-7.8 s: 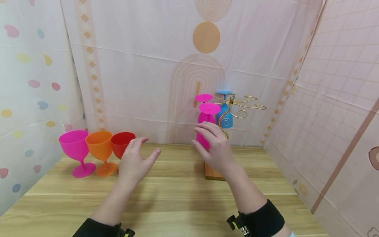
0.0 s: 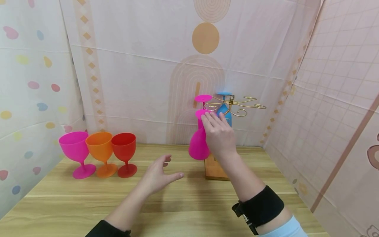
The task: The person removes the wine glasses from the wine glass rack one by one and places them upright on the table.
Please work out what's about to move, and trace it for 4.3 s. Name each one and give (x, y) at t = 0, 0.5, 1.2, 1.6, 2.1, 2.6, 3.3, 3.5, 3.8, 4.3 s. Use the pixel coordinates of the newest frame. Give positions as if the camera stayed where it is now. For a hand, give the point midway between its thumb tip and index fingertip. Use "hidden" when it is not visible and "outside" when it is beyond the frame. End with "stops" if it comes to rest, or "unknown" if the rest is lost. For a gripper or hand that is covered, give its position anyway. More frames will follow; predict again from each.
pink plastic wine glass: (200, 141) (195, 149) (190, 159) (188, 161) (185, 162) (182, 161) (182, 157) (181, 157) (177, 157) (175, 157)
left hand: (169, 163) (168, 162) (166, 160) (166, 159) (164, 154) (163, 152) stops
right hand: (195, 119) (191, 127) (194, 136) (196, 140) (198, 142) (200, 145) (200, 150) (199, 152) (196, 155) (193, 158)

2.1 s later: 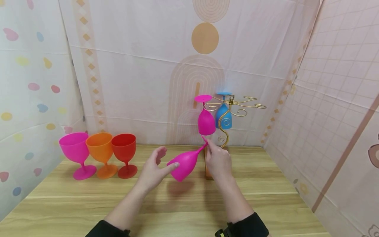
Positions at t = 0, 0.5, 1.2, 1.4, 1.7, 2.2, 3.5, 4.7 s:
pink plastic wine glass: (185, 162) (183, 161) (182, 157) (181, 157) (178, 157) (176, 157) (170, 153) (157, 156)
left hand: (164, 154) (163, 153) (162, 153) (162, 153) (160, 151) (161, 151) (157, 148) (149, 147)
right hand: (198, 142) (200, 145) (200, 150) (199, 153) (197, 155) (193, 159) (186, 158) (183, 163)

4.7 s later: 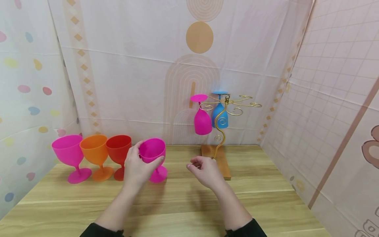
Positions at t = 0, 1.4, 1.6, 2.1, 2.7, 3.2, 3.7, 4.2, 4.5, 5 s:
pink plastic wine glass: (153, 157) (145, 159) (144, 157) (143, 155) stops
left hand: (145, 149) (135, 151) (133, 150) (132, 151) (130, 149) (130, 147) (134, 144) (142, 146) (148, 148) (156, 152)
right hand: (179, 163) (179, 165) (179, 165) (179, 165) (179, 165) (179, 164) (179, 161) (181, 150) (184, 140) (188, 125)

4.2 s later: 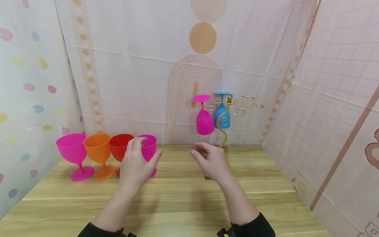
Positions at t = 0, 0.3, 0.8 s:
left hand: (145, 145) (151, 147) (158, 151)
right hand: (183, 149) (187, 140) (190, 125)

